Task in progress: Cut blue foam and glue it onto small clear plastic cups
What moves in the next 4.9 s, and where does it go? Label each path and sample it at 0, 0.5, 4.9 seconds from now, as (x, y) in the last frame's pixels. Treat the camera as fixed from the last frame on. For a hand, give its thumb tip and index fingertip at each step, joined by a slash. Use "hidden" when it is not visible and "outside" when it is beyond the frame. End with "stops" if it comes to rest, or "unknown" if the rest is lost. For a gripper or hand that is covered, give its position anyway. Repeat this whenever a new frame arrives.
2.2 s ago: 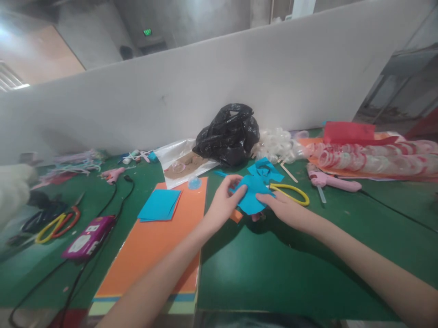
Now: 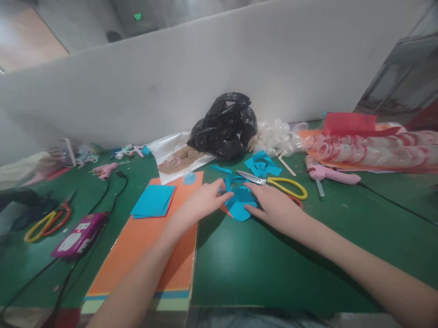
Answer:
left hand: (234, 193)/(225, 195) (222, 172)/(213, 186) (287, 145)/(288, 142)

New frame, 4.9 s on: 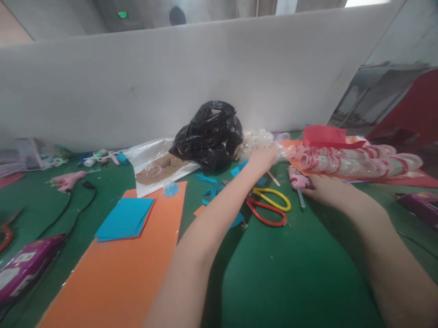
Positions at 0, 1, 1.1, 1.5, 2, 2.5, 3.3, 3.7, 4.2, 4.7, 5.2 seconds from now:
pink hot glue gun: (300, 181) (307, 177) (308, 176) (318, 161) (286, 169) (276, 171) stops
left hand: (272, 156)/(272, 152) (236, 183)/(232, 171) (234, 181)/(228, 168) (235, 182)/(229, 169) (235, 182)/(226, 167) (237, 184)/(229, 169) stops

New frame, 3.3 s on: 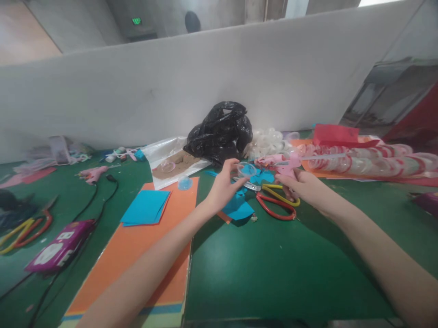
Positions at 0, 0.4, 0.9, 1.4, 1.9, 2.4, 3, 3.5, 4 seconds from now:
small clear plastic cup: (246, 171) (246, 171) (246, 171) (247, 171) (246, 171) (245, 171) (238, 167) stops
left hand: (247, 179)/(240, 164) (247, 178)/(240, 163) (247, 178)/(240, 164) (247, 179)/(241, 164) (247, 178)/(240, 164) (247, 178)/(241, 164) (242, 173)/(233, 160) stops

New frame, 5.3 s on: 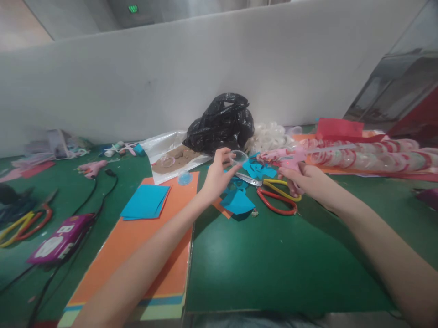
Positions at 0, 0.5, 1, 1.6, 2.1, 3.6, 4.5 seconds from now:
small clear plastic cup: (237, 159) (239, 162) (239, 162) (239, 163) (240, 164) (241, 165) (248, 170)
pink hot glue gun: (291, 159) (290, 160) (284, 164) (284, 164) (284, 165) (290, 159) (286, 161)
left hand: (240, 166)/(231, 153) (241, 168)/(232, 154) (243, 170)/(234, 155) (243, 170)/(234, 155) (243, 170)/(235, 155) (245, 171)/(235, 156) (252, 176)/(241, 155)
right hand: (276, 169)/(283, 179) (274, 170)/(282, 179) (270, 173)/(277, 182) (269, 175)/(279, 185) (269, 175)/(279, 184) (275, 169)/(279, 177) (272, 171)/(277, 178)

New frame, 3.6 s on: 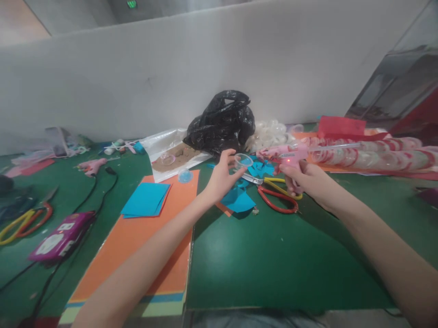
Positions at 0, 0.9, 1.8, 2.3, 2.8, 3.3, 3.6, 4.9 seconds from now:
small clear plastic cup: (242, 163) (249, 168) (250, 169) (250, 168) (250, 169) (250, 169) (246, 166) (236, 199)
pink hot glue gun: (292, 157) (287, 159) (286, 160) (286, 160) (286, 160) (287, 160) (295, 156) (319, 142)
left hand: (246, 169)/(236, 154) (252, 174)/(242, 153) (253, 175)/(243, 153) (253, 175)/(244, 153) (252, 175)/(244, 154) (253, 176)/(244, 155) (249, 174)/(239, 154) (238, 203)/(241, 192)
right hand: (276, 167)/(280, 175) (273, 169)/(278, 176) (272, 170)/(281, 179) (272, 170)/(282, 179) (272, 170)/(282, 179) (271, 169)/(282, 179) (279, 162)/(280, 171) (299, 148)/(294, 164)

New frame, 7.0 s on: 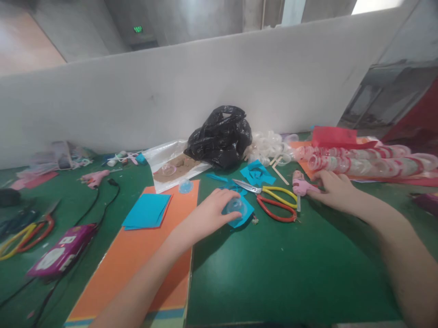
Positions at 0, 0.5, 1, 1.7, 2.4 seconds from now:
rounded blue foam piece: (240, 212) (248, 201) (255, 203) (248, 205) (219, 178)
small clear plastic cup: (237, 209) (244, 205) (249, 208) (246, 205) (219, 178)
left hand: (240, 214)/(240, 201) (249, 215)/(249, 197) (253, 219)/(256, 207) (255, 217)/(245, 191) (216, 175)/(211, 169)
right hand: (305, 189)/(312, 184) (264, 193)/(263, 181) (249, 211)/(251, 191) (250, 216)/(247, 188) (265, 197)/(271, 197)

